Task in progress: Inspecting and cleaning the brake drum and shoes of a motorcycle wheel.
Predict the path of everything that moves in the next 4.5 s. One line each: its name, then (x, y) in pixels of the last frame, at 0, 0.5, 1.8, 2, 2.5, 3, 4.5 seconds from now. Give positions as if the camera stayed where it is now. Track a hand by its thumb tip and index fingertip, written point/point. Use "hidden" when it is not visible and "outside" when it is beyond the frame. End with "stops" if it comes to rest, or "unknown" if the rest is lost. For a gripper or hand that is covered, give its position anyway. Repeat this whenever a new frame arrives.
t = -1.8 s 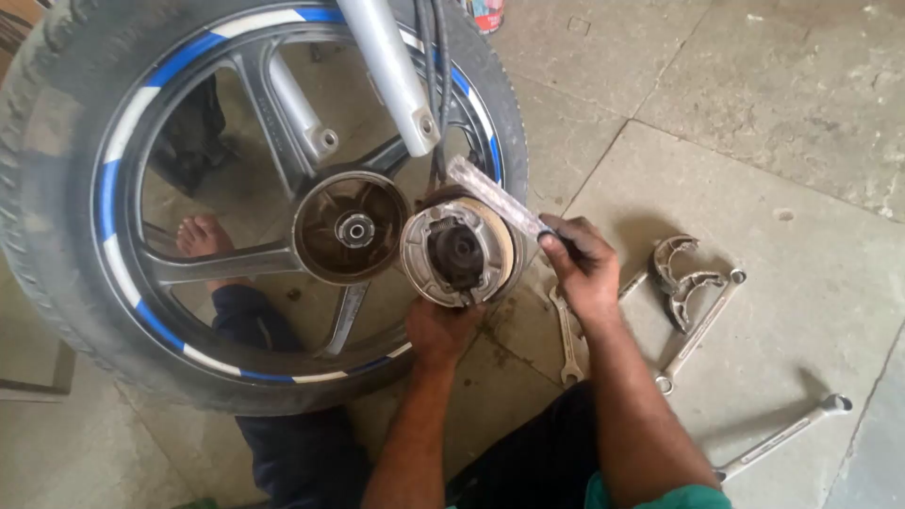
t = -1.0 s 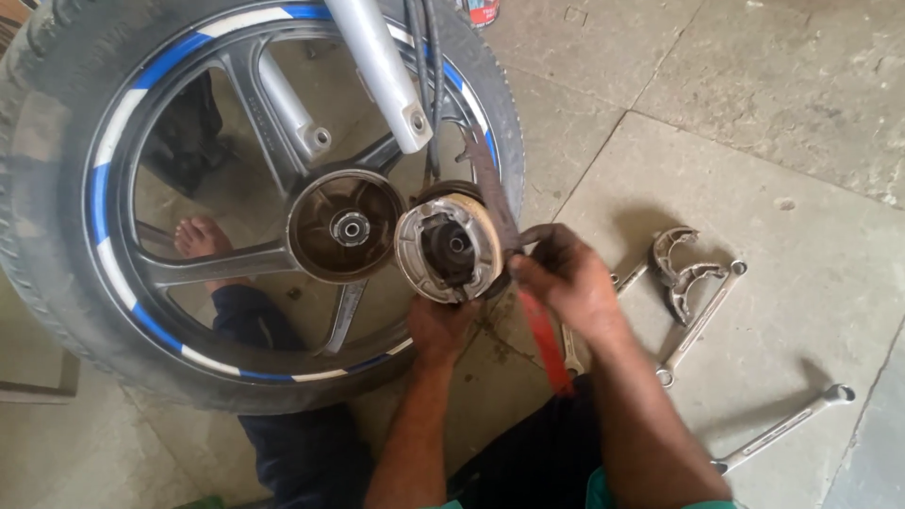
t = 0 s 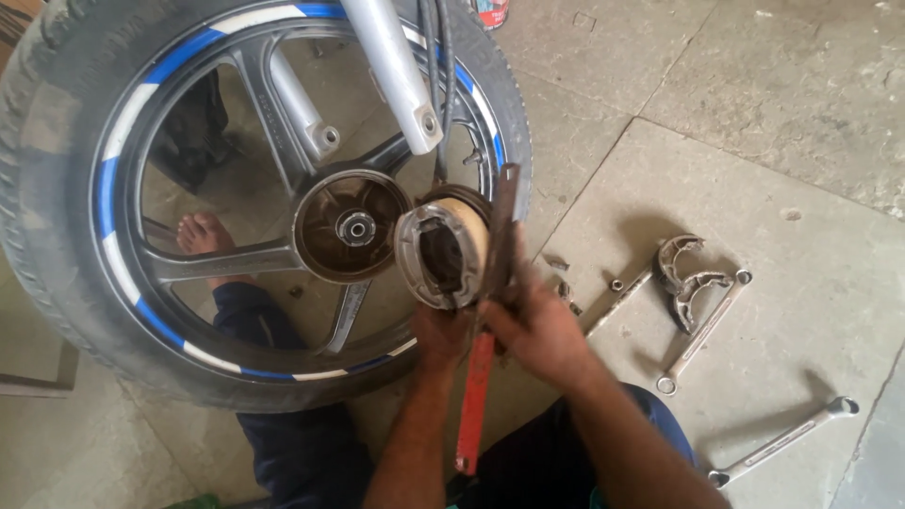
hacksaw blade with red end: (486, 317) (506, 282) (507, 286) (485, 304) (509, 286) (480, 306) (495, 283)
left hand: (478, 303)/(449, 266) (472, 308)/(458, 281) (470, 312)/(460, 289) (461, 309)/(451, 283) (460, 322)/(451, 284) stops
right hand: (488, 309)/(525, 221) (502, 285)/(546, 209) (504, 299)/(536, 214) (482, 325)/(514, 235) (502, 308)/(555, 217) (473, 326)/(509, 240) (492, 309)/(521, 228)

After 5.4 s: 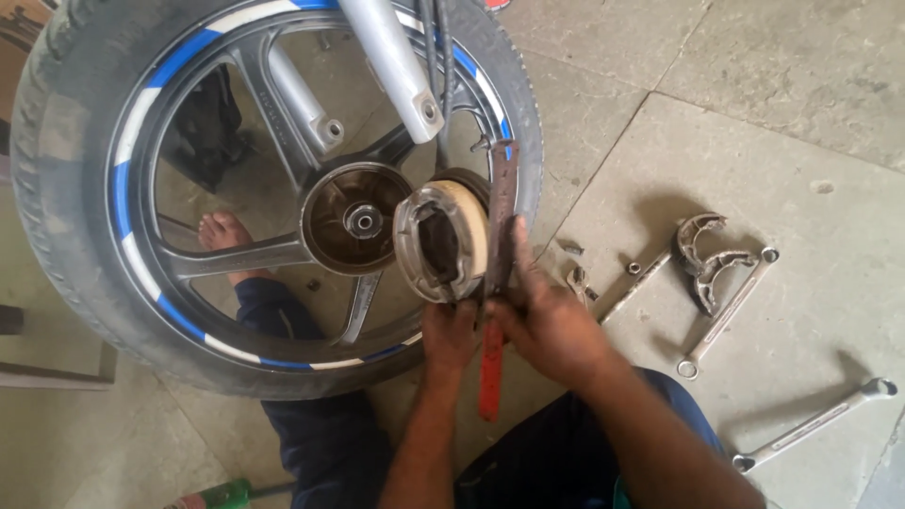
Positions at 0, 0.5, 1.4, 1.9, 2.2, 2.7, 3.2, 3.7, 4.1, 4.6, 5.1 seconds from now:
round brake plate with shoes: (443, 239) (446, 233) (452, 233) (461, 233) (461, 232) (453, 233) (453, 236) (460, 235) (457, 236) stops
hacksaw blade with red end: (496, 280) (506, 280) (510, 275) (484, 290) (530, 257) (512, 274) (515, 276) (532, 255) (538, 261) (527, 277) (511, 291)
left hand: (470, 299)/(467, 279) (470, 296)/(471, 276) (461, 297)/(462, 275) (471, 298)/(465, 286) (471, 298)/(462, 274) (466, 290)/(461, 277) (465, 292)/(455, 275) (469, 280)/(444, 261) (466, 281)/(449, 265) (466, 285)/(451, 275) (467, 289)/(451, 276)
right hand: (492, 312)/(530, 219) (496, 307)/(540, 215) (503, 301)/(559, 222) (481, 305)/(514, 225) (519, 274)/(578, 195) (508, 286)/(548, 204) (512, 277)/(540, 200) (531, 256)/(538, 196) (538, 271)/(529, 212) (523, 274)/(531, 213) (513, 279)/(546, 219)

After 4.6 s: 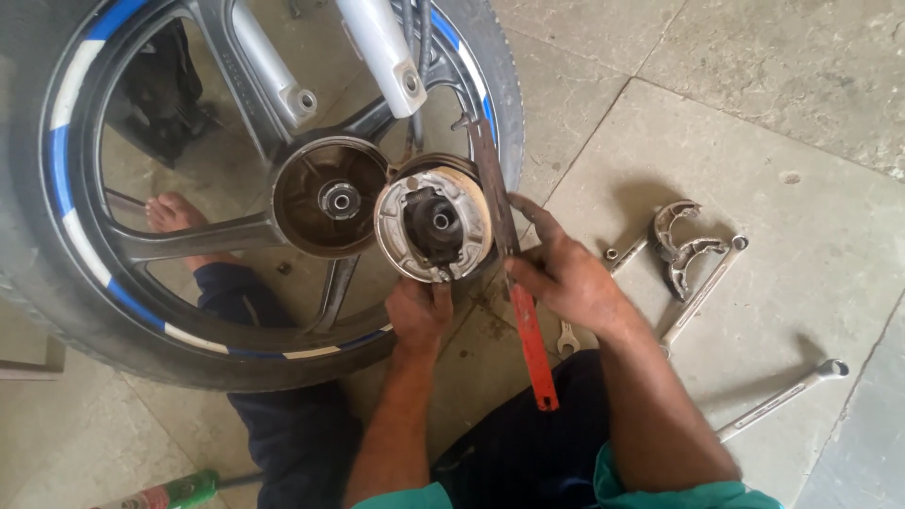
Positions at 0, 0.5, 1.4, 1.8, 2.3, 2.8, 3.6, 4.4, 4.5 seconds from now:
hacksaw blade with red end: (512, 264) (494, 279) (489, 249) (486, 261) (515, 260) (523, 233) (602, 214) (548, 210) (547, 202)
left hand: (447, 272)/(432, 261) (449, 277)/(432, 262) (429, 281)/(413, 271) (428, 286)/(396, 265) (442, 280)/(395, 254) (453, 282)/(388, 252) (441, 279)/(394, 239) (446, 279)/(411, 245) (451, 281)/(410, 242)
right hand: (508, 262)/(517, 199) (497, 266)/(532, 206) (490, 259)/(502, 201) (489, 266)/(490, 206) (511, 248)/(510, 190) (518, 238)/(516, 181) (552, 213)/(564, 208) (511, 210)/(517, 208) (527, 204)/(532, 202)

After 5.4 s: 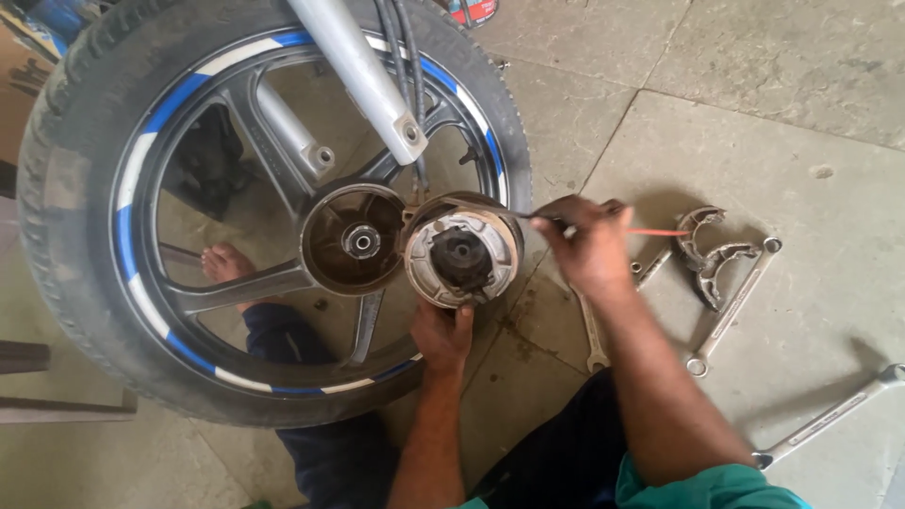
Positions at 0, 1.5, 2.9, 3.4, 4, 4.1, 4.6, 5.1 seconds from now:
hacksaw blade with red end: (559, 221) (563, 217) (517, 279) (510, 283) (513, 282) (511, 291) (515, 282) (503, 307)
right hand: (532, 222)/(539, 221) (553, 216)/(557, 205) (517, 257)/(525, 238) (520, 259)/(527, 254) (519, 261)/(525, 255) (520, 272)/(524, 267) (524, 262)/(529, 258) (512, 285)/(518, 279)

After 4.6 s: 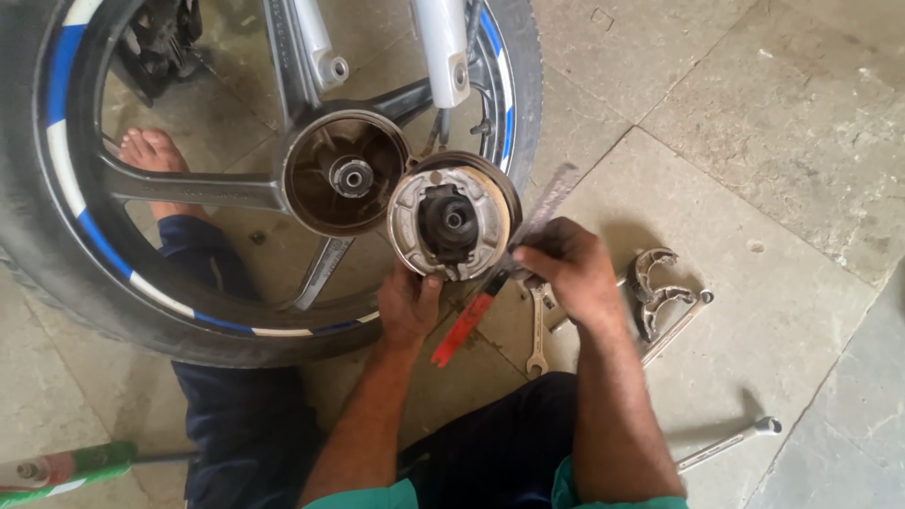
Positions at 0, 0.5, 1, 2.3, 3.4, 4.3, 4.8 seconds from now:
hacksaw blade with red end: (505, 266) (487, 288) (501, 272) (488, 285) (509, 259) (505, 265) (506, 279)
right hand: (521, 248)/(525, 246) (503, 268)/(508, 264) (517, 253)/(519, 252) (501, 271)/(505, 263) (527, 238)/(529, 241) (518, 237)/(518, 241) (513, 244)/(514, 242)

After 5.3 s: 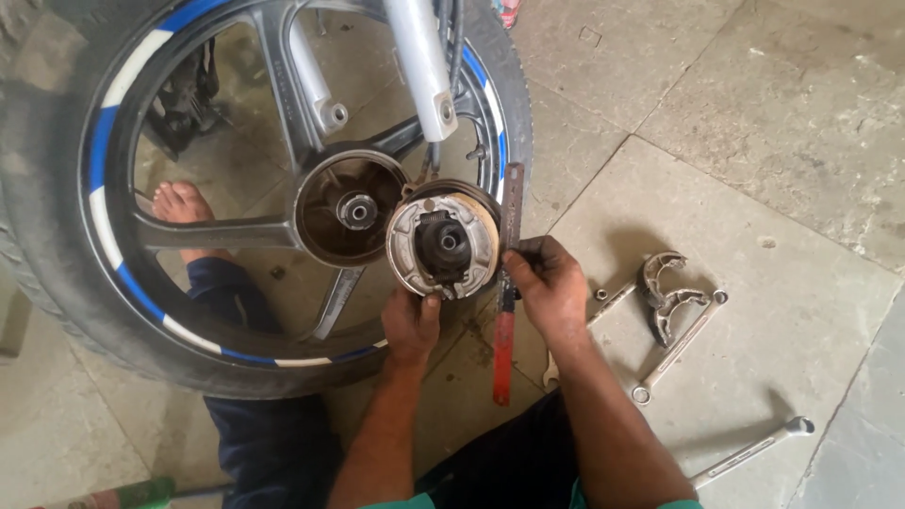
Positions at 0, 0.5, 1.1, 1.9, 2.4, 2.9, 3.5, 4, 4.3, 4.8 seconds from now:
hacksaw blade with red end: (506, 283) (539, 271) (520, 287) (516, 281) (528, 279) (524, 308) (557, 274) (565, 269) (572, 273) (588, 284)
right hand: (510, 258)/(516, 259) (545, 239)/(545, 235) (516, 255)/(520, 250) (514, 252)/(515, 241) (525, 245)/(526, 237) (515, 262)/(517, 250) (533, 259)/(536, 247) (536, 268)/(527, 253) (545, 255)/(538, 244) (538, 263)/(541, 234)

